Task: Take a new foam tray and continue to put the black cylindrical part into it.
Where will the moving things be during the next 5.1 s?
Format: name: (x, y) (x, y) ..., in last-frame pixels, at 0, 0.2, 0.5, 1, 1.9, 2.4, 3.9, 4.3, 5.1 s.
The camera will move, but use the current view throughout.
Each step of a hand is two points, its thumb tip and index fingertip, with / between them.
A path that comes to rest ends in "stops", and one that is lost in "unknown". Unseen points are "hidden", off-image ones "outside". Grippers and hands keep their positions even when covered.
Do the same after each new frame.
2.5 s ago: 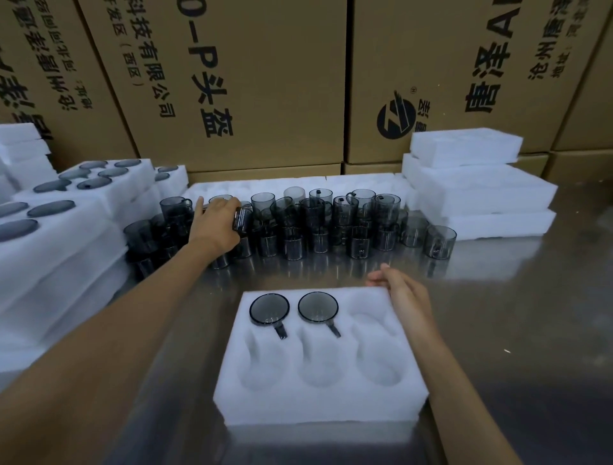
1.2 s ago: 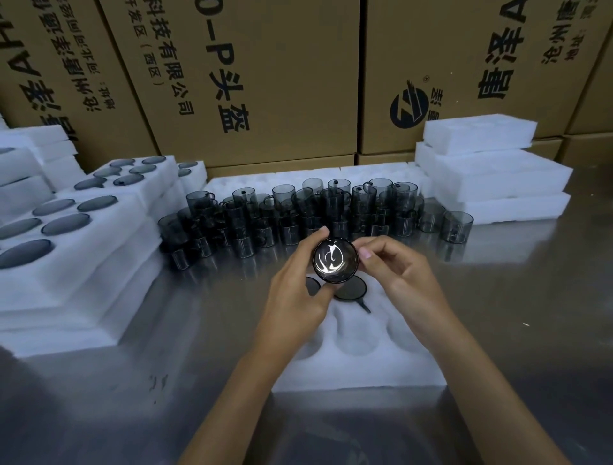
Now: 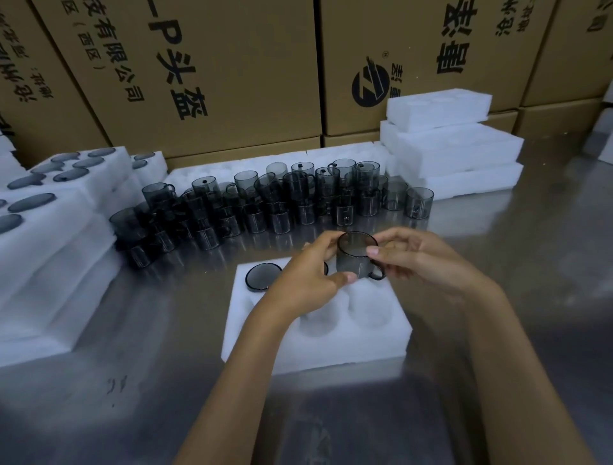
dark translucent cup: hidden hidden hidden hidden (266, 174) (290, 234) (256, 319) (260, 324) (260, 322)
left hand: (353, 275)/(350, 238) (355, 258)/(345, 228) (345, 260)/(346, 239) (301, 223)/(306, 207) (257, 184)/(261, 177) (271, 258)/(283, 236) (250, 297)/(244, 288) (255, 308)/(246, 267) (206, 246)/(203, 233)
right hand: (367, 252)/(364, 246) (365, 265)/(361, 252) (359, 256)/(355, 243) (352, 236)/(345, 241) (353, 227)/(347, 235) (286, 258)/(292, 205) (257, 325)/(253, 297) (256, 338)/(252, 308) (277, 285)/(270, 287)

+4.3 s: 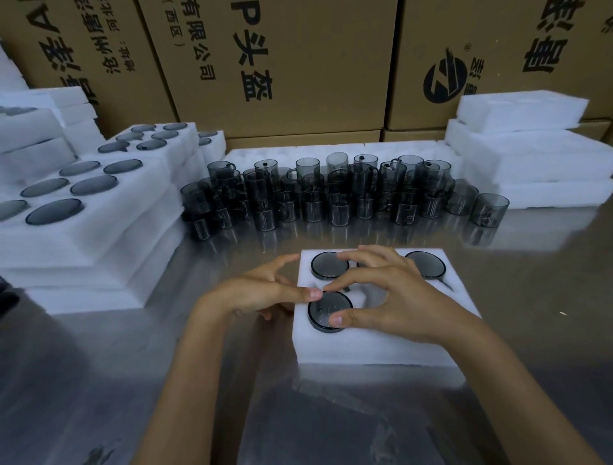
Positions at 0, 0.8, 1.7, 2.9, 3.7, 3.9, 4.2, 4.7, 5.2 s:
dark translucent cup: hidden hidden hidden (237, 188) (355, 229) (373, 230) (375, 241) (379, 282) (389, 298)
left hand: (324, 294)/(310, 253) (265, 227)/(263, 215) (259, 197)/(231, 180) (238, 188)/(237, 182) (340, 215)/(346, 206) (355, 211)/(356, 189) (353, 227)/(359, 200) (371, 247)/(369, 248) (372, 272)/(364, 267)
right hand: (330, 324)/(323, 294) (348, 275)/(340, 276) (349, 276)/(342, 279) (348, 276)/(339, 279) (358, 261)/(373, 201) (364, 258)/(377, 207) (365, 268)/(380, 222) (380, 297)/(375, 261) (395, 324)/(388, 279)

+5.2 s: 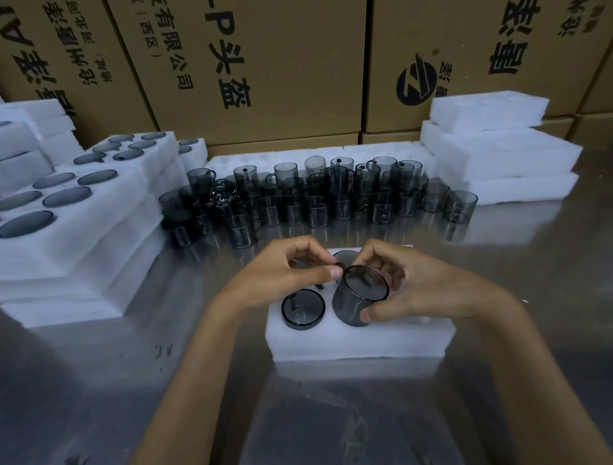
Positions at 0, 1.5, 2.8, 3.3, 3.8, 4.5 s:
dark translucent cup: (222, 194) (225, 193) (405, 237) (433, 272) (431, 299) (419, 304)
left hand: (339, 269)/(334, 266) (218, 214)/(217, 202) (383, 262)/(385, 203) (410, 278)/(406, 245) (407, 297)/(406, 274) (404, 305)/(402, 283)
right hand: (361, 318)/(355, 275) (414, 231)/(402, 241) (387, 259)/(400, 213) (401, 292)/(400, 252) (420, 297)/(404, 267) (415, 294)/(399, 266)

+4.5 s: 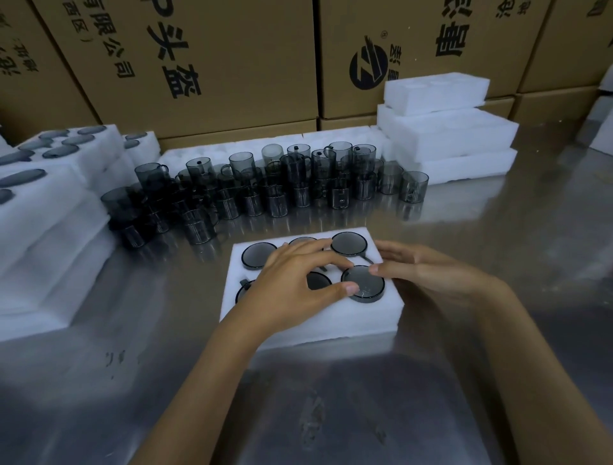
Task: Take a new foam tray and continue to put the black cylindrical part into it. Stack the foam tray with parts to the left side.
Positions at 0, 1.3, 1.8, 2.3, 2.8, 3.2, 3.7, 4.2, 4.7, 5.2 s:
white foam tray: (312, 290) (140, 141) (90, 137) (53, 134) stops
white foam tray: (452, 132) (452, 132) (452, 132) (452, 132) (452, 132) (452, 132) (455, 110) (339, 237) (308, 270) (306, 272)
dark translucent cup: (349, 244) (186, 111) (129, 108) (87, 106) stops
dark translucent cup: (242, 294) (10, 97) outside outside stops
dark translucent cup: (316, 285) (98, 112) (48, 115) (12, 118) stops
dark translucent cup: (363, 283) (163, 126) (102, 120) (56, 115) stops
left hand: (355, 286)/(354, 265) (176, 232)/(197, 243) unknown
right hand: (368, 274)/(354, 248) (172, 141)/(166, 129) unknown

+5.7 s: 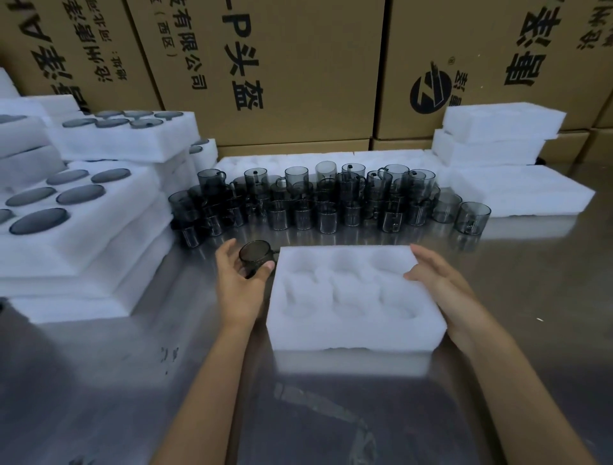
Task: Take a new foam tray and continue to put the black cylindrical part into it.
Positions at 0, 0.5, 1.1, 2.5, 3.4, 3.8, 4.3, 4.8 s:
white foam tray: (354, 296) (385, 313) (379, 317) stops
dark translucent cup: (256, 259) (278, 237) (338, 248) (319, 264) (319, 274) (331, 275) stops
dark translucent cup: hidden hidden hidden hidden hidden (332, 193) (344, 186) (344, 183)
left hand: (271, 264)/(238, 242) (291, 248)/(264, 221) (337, 269)/(336, 221) (321, 283)/(317, 242) (316, 276)/(323, 255) (292, 247)/(298, 240) (354, 190)/(346, 181) (335, 193)/(328, 188)
right hand: (404, 275)/(403, 247) (428, 269)/(427, 244) (360, 263)/(358, 264) (343, 284)/(342, 282) (352, 289)/(326, 267) (383, 256)/(364, 242) (393, 253)/(376, 237) (404, 243)/(394, 228)

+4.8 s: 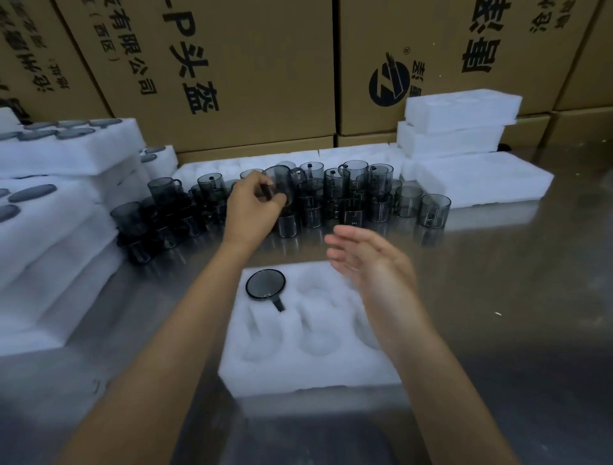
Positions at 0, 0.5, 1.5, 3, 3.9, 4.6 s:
dark translucent cup: (278, 185) (299, 240) (300, 269) (317, 279) stops
dark translucent cup: hidden hidden hidden (283, 194) (318, 183) (333, 232)
left hand: (283, 196)/(275, 191) (294, 261)/(295, 249) (317, 291)/(300, 244) (282, 247)/(300, 229) (348, 180)/(320, 192) (327, 262)/(329, 205)
right hand: (349, 245)/(335, 229) (334, 242)/(327, 234) (322, 277)/(328, 282) (384, 257)/(375, 252) (394, 253)/(381, 249) (358, 238)/(364, 244)

